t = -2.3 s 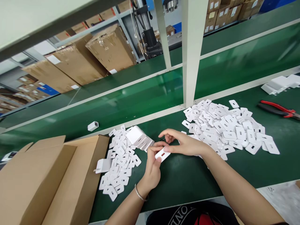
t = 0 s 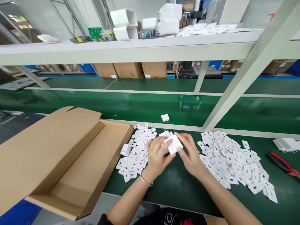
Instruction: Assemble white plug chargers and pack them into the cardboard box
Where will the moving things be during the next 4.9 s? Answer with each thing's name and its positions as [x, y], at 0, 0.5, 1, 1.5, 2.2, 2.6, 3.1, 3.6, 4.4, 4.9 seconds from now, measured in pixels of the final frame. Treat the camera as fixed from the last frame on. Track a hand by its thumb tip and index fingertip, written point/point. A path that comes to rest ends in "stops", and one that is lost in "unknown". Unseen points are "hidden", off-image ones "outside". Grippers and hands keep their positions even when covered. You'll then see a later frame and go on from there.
white plug charger: [174, 144] [166, 136] [167, 135] [166, 136] [114, 130] [89, 143] [99, 143] [100, 145] [99, 149] [102, 142]
row of white plug chargers: [165, 136] [165, 143] [166, 141] [165, 142] [112, 136] [87, 153] [96, 152] [96, 153] [98, 157] [102, 148]
left hand: [174, 152]/[173, 139] [167, 148]/[156, 131] [167, 152]/[164, 145] [167, 151]/[163, 147] [112, 147]/[106, 146] [78, 172]/[76, 168] [87, 169]/[85, 160] [81, 166]/[86, 162] [91, 172]/[87, 163] [107, 154]/[110, 140]
right hand: [178, 147]/[174, 133] [163, 134]/[169, 123] [164, 141]/[166, 125] [164, 142]/[166, 125] [105, 141]/[103, 117] [80, 154]/[83, 141] [95, 143]/[100, 141] [98, 142]/[96, 140] [109, 147]/[94, 144] [92, 192]/[98, 184]

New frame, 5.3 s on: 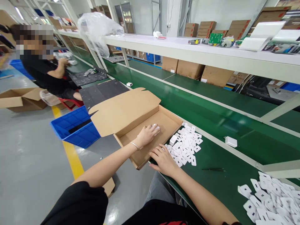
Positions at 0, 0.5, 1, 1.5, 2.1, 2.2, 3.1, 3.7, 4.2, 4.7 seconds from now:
white plug charger: [156, 128] [139, 127] [138, 126] [140, 128] [145, 129] [145, 128] [145, 127] [146, 128] [150, 130] [150, 130]
row of white plug chargers: [153, 130] [133, 132] [130, 132] [134, 134] [138, 135] [138, 135] [137, 134] [138, 136] stops
white plug charger: [129, 84] [129, 84] [129, 84] [129, 84] [129, 84] [129, 84] [129, 84] [129, 84] [129, 84] [193, 118]
white slotted cover plate: hidden hidden hidden hidden hidden hidden hidden hidden [249, 176] [231, 166]
left hand: [154, 134]/[160, 129] [136, 132]/[143, 125] [123, 139]/[120, 121] [141, 130]/[144, 121] [144, 129]/[142, 123] [145, 129]/[142, 123] [145, 128]/[142, 123] [146, 129]/[143, 123] [170, 119]/[167, 114] [180, 115]/[178, 113]
right hand: [150, 164]/[149, 156] [150, 161]/[149, 156] [147, 161]/[149, 157] [146, 164]/[150, 158] [148, 167]/[152, 160] [150, 166]/[154, 160] [183, 133]/[184, 128] [200, 146]/[198, 141] [235, 177]/[243, 174] [231, 175]/[223, 164]

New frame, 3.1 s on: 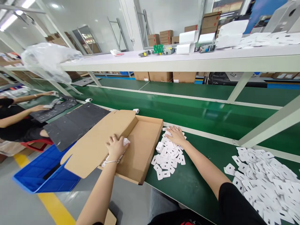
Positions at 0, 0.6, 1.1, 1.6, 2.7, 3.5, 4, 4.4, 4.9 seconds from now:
white plug charger: [136, 111] [136, 111] [136, 111] [175, 117] outside [237, 157] [234, 160] [219, 164] [212, 176]
white slotted cover plate: hidden hidden [230, 152] [214, 149] [221, 153] [217, 159] [214, 163] [207, 168] [206, 181]
left hand: [127, 142]/[123, 138] [128, 144]/[124, 138] [149, 126]/[146, 122] [161, 118]/[158, 116] [217, 127]/[221, 140] [208, 154]/[210, 150] [212, 157]/[216, 156] [204, 164]/[207, 160] [203, 175]/[210, 177]
right hand: [165, 134]/[166, 129] [182, 142]/[180, 138] [220, 158]/[226, 152] [216, 158]/[208, 150] [223, 156]/[217, 153] [215, 156]/[217, 156] [222, 157]/[212, 152] [215, 164]/[204, 163] [212, 175]/[204, 174]

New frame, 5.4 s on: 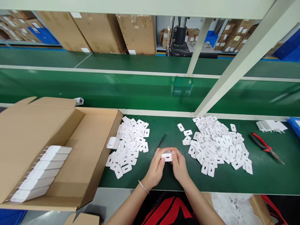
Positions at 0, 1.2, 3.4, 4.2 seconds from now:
white plug charger: [167, 156] [161, 156] [158, 132] [158, 132]
white plug charger: [79, 101] [79, 101] [79, 101] [177, 110]
white slotted cover plate: [167, 157] [161, 157] hidden hidden
white slotted cover plate: hidden hidden [179, 131] [187, 128]
left hand: [163, 157]/[170, 150] [155, 153]/[163, 153] unknown
right hand: [172, 151]/[166, 152] [171, 147]/[164, 147] [181, 133]/[178, 129] [188, 130]/[185, 126]

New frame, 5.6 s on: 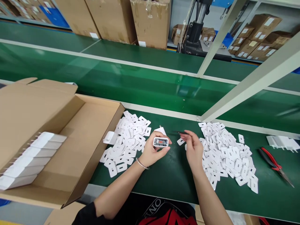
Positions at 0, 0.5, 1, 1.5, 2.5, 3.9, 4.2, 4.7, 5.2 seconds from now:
white plug charger: [161, 142] [167, 148] [168, 148] [168, 148] [168, 148] [160, 141] [164, 144] [168, 144] [170, 147]
white slotted cover plate: [180, 141] [180, 141] [180, 141] [180, 141] [180, 141] [181, 141] [185, 139] [169, 143] [170, 149]
black tweezers: [184, 134] [190, 147] [189, 156] [189, 157] [189, 157] [175, 134] stops
left hand: [170, 146]/[164, 139] [174, 153]/[169, 145] [172, 153]/[169, 146] [173, 153]/[169, 146] [174, 153]/[169, 146] [168, 142]/[162, 137] [158, 140]/[164, 139] [162, 139]/[168, 141] [170, 150]/[173, 142]
right hand: [186, 135]/[184, 132] [187, 145]/[184, 140] [178, 152]/[177, 150] [177, 153]/[176, 150] [178, 153]/[176, 150] [186, 144]/[177, 134] [185, 138]/[184, 140] [172, 146]/[163, 139] [174, 144]/[170, 138]

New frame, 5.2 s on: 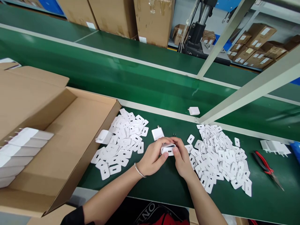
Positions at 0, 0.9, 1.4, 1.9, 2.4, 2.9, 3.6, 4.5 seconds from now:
white plug charger: [157, 133] [157, 133] [157, 133] [157, 133] [157, 133] [163, 141] [179, 142] [50, 119]
white plug charger: [168, 149] [170, 148] [171, 150] [171, 149] [164, 134] [166, 136] [185, 139] [52, 114]
left hand: [169, 152]/[172, 144] [167, 153]/[178, 145] [166, 149]/[176, 145] [171, 156]/[178, 148] [162, 140]/[165, 127] [163, 141]/[163, 131] [177, 146]/[169, 125] [63, 114]/[59, 101]
right hand: [173, 146]/[169, 139] [174, 150]/[171, 141] [169, 151]/[170, 142] [172, 150]/[171, 142] [171, 147]/[172, 132] [164, 147]/[167, 133] [180, 143]/[184, 132] [161, 154]/[164, 135]

